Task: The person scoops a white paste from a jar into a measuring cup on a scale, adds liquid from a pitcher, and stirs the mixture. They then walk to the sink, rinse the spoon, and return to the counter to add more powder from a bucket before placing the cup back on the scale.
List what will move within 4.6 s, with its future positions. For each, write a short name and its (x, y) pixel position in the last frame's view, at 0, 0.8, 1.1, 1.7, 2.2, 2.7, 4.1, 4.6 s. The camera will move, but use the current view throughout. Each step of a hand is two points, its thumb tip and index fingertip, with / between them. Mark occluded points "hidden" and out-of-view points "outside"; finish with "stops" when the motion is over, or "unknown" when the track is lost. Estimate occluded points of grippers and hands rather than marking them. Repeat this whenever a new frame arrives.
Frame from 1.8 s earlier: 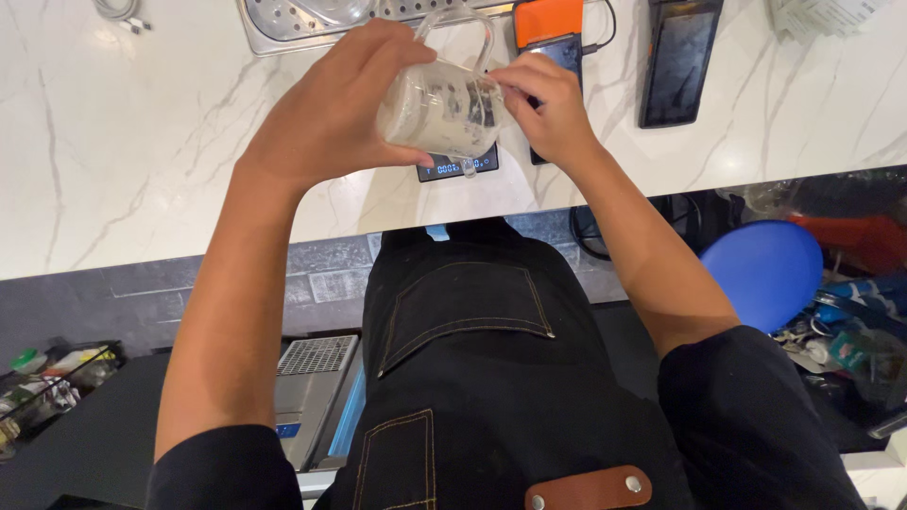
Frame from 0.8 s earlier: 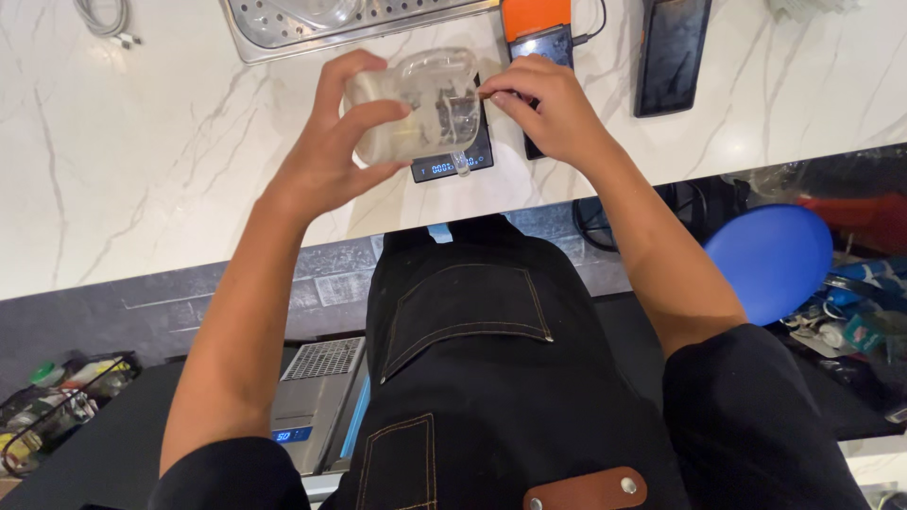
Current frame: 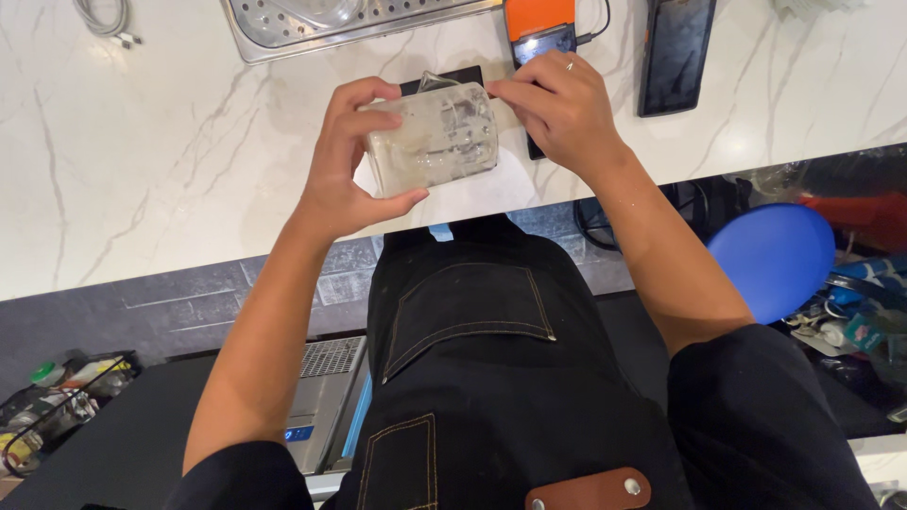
clear plastic jar with handle: (429, 137) (424, 106) (428, 105) (408, 111) (412, 121) (413, 131) (416, 122) (402, 121)
long wooden spoon: (489, 95) (501, 87) (501, 92) (502, 102) (502, 117) (515, 123) (515, 139) (517, 133)
left hand: (429, 194)/(401, 119) (429, 144)/(417, 64) (424, 143)/(418, 66) (403, 148)/(391, 69) (409, 165)/(395, 81) (419, 174)/(400, 86) (415, 162)/(402, 74) (403, 166)/(389, 74)
right hand: (507, 97)/(495, 86) (482, 99)/(477, 97) (508, 94)/(498, 86) (557, 96)/(535, 94) (546, 125)/(528, 110) (558, 138)/(538, 118) (547, 149)/(538, 136) (560, 151)/(548, 134)

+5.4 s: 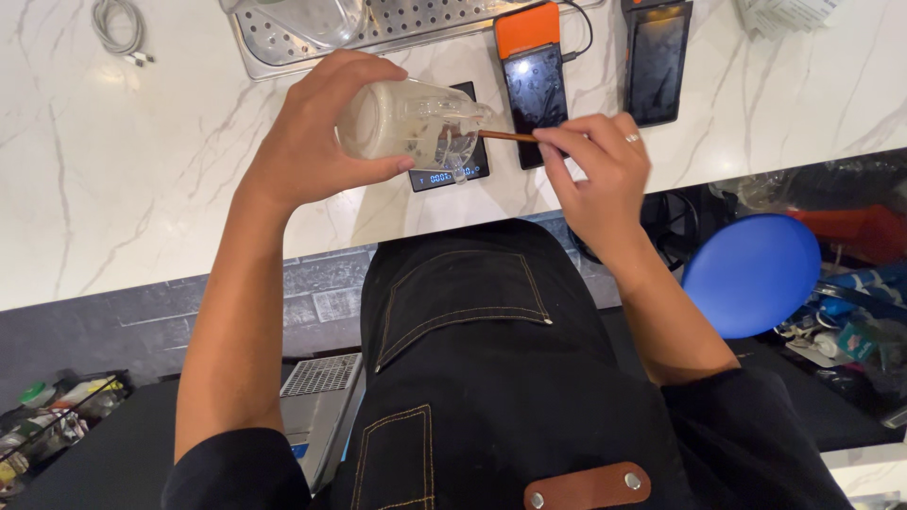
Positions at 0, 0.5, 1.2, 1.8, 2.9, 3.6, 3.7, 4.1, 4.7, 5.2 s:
clear plastic jar with handle: (407, 125) (414, 120) (410, 113) (403, 111) (412, 111) (426, 113) (425, 115) (416, 120) (397, 129) (400, 126)
long wooden spoon: (510, 136) (491, 107) (484, 105) (488, 110) (499, 110) (516, 117) (514, 118) (507, 114) (502, 115) (506, 126)
left hand: (407, 165)/(396, 79) (410, 160)/(406, 73) (400, 153)/(403, 66) (400, 148)/(396, 70) (418, 151)/(415, 68) (428, 153)/(425, 71) (425, 152)/(421, 71) (423, 159)/(417, 79) (413, 175)/(390, 91) (411, 173)/(387, 91)
right hand: (545, 147)/(542, 133) (501, 109)/(493, 98) (500, 104)/(491, 98) (509, 111)/(503, 104) (525, 112)/(513, 108) (545, 123)/(535, 116) (538, 123)/(529, 115) (534, 120)/(521, 115) (527, 119)/(510, 112) (544, 134)/(522, 121)

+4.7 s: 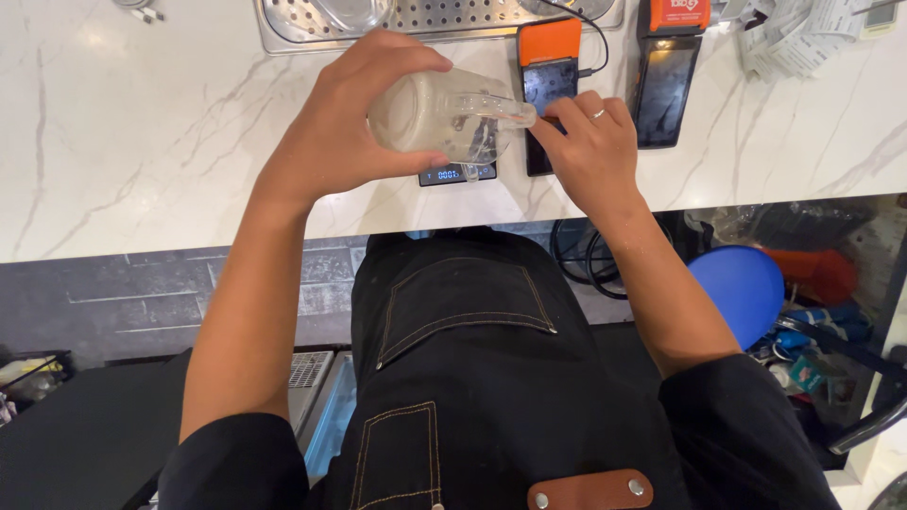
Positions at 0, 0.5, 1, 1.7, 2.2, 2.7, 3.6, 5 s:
clear plastic jar with handle: (434, 115) (436, 112) (424, 106) (406, 127) (383, 134) (387, 136) stops
long wooden spoon: (524, 119) (528, 129) (536, 137) (523, 137) (529, 141) (519, 136) (528, 138) (518, 175)
left hand: (442, 163)/(434, 76) (438, 161)/(431, 76) (432, 150)/(416, 68) (394, 177)/(366, 92) (375, 183)/(338, 102) (380, 185)/(343, 105) (375, 183)/(340, 109) (340, 167)/(345, 75)
right hand: (548, 126)/(533, 117) (563, 142)/(545, 126) (579, 155)/(563, 137) (565, 153)/(550, 138) (573, 164)/(563, 145) (556, 154)/(547, 137) (571, 160)/(561, 141) (566, 182)/(564, 171)

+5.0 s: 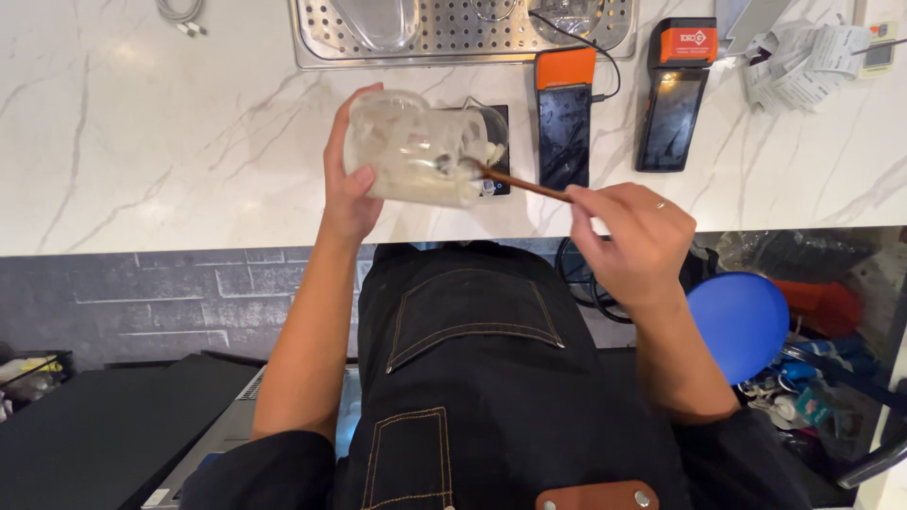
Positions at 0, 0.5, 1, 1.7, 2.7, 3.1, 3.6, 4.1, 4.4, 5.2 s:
clear plastic jar with handle: (414, 149) (425, 189) (449, 192) (439, 194) (437, 184) (435, 187) (437, 139) (453, 120) (463, 124) (466, 107)
long wooden spoon: (533, 187) (508, 216) (514, 236) (533, 196) (516, 238) (542, 205) (511, 170) (503, 193) (504, 186) (511, 135)
left hand: (365, 173)/(373, 90) (385, 203)/(401, 114) (417, 208)/(432, 125) (399, 200)/(418, 127) (395, 197)/(411, 121) (380, 182)/(414, 118) (370, 114)/(436, 26) (376, 60)/(449, 16) (389, 59)/(458, 24) (399, 33)/(464, 3)
right hand: (578, 196)/(577, 185) (551, 230)/(524, 213) (536, 239)/(521, 233) (578, 212)/(565, 193) (553, 241)/(539, 243) (584, 221)/(576, 205) (565, 208)/(542, 176) (534, 246)/(528, 211) (557, 286)/(566, 243) (567, 224)/(555, 208)

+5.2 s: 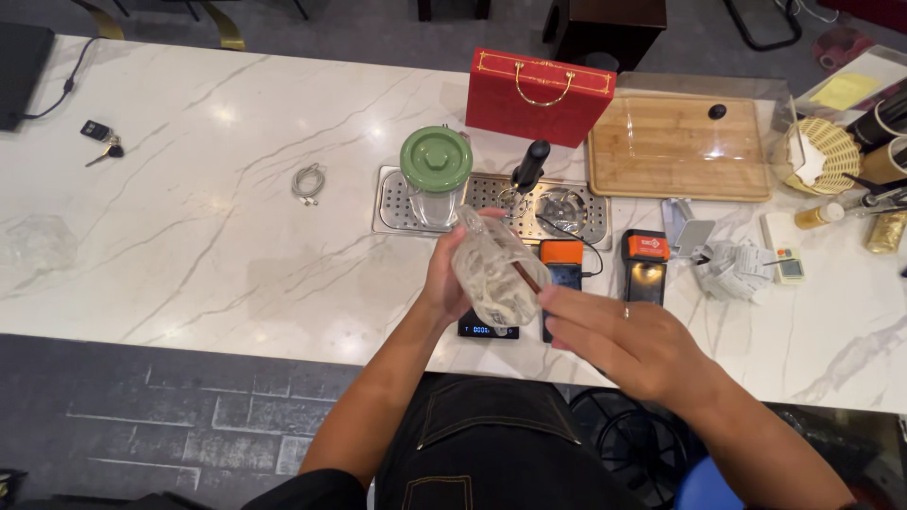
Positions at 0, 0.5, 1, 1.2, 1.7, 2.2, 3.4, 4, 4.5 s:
clear plastic jar with handle: (497, 269) (487, 258) (484, 259) (481, 260) (472, 263) (473, 262) (482, 253) (502, 246) (495, 256)
long wooden spoon: (530, 280) (515, 293) (512, 295) (525, 292) (556, 320) (533, 323) (553, 290) (542, 287) (533, 296)
left hand: (462, 223)/(501, 213) (445, 211)/(489, 196) (442, 214)/(485, 192) (438, 219)/(482, 194) (434, 226)/(481, 193) (442, 236)/(483, 194) (456, 233)/(484, 196) (489, 228)/(504, 201) (489, 239)/(499, 219)
right hand: (563, 338)/(555, 323) (550, 355)/(546, 340) (544, 347)/(540, 332) (539, 333)/(543, 314) (596, 350)/(601, 338) (556, 372)/(565, 345) (587, 317)/(570, 282) (574, 304)/(557, 286) (555, 306)/(548, 295)

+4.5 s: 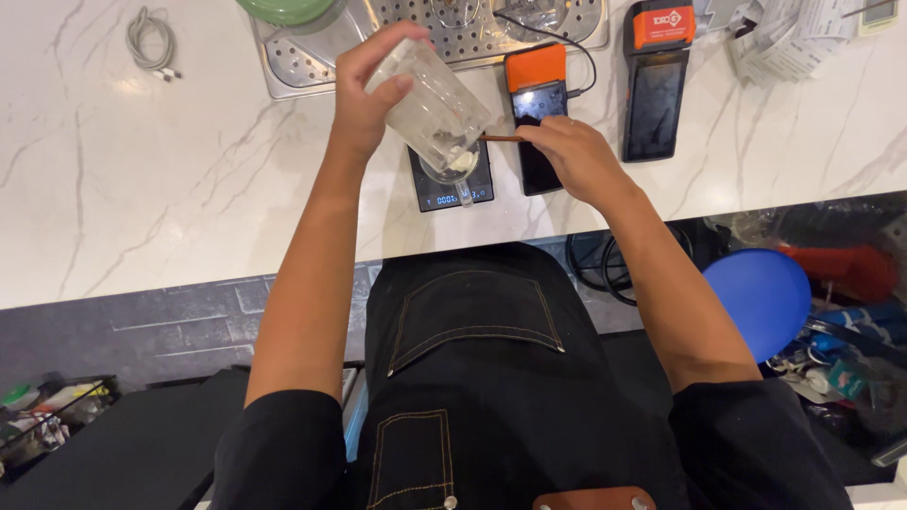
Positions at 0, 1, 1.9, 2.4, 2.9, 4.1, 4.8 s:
clear plastic jar with handle: (429, 103) (408, 122) (353, 153) (368, 151) (370, 166) (375, 177) (415, 116)
long wooden spoon: (503, 139) (512, 144) (518, 163) (507, 167) (501, 177) (466, 227) (505, 183)
left hand: (409, 81)/(423, 37) (398, 141)/(386, 66) (308, 161)/(308, 95) (324, 153)/(325, 96) (319, 168)/(329, 114) (301, 150)/(364, 96) (370, 77)/(397, 55)
right hand: (533, 146)/(522, 133) (571, 148)/(545, 136) (558, 176)/(549, 166) (550, 187)/(538, 170) (543, 199)/(529, 179) (521, 255)/(494, 225) (552, 195)/(533, 181)

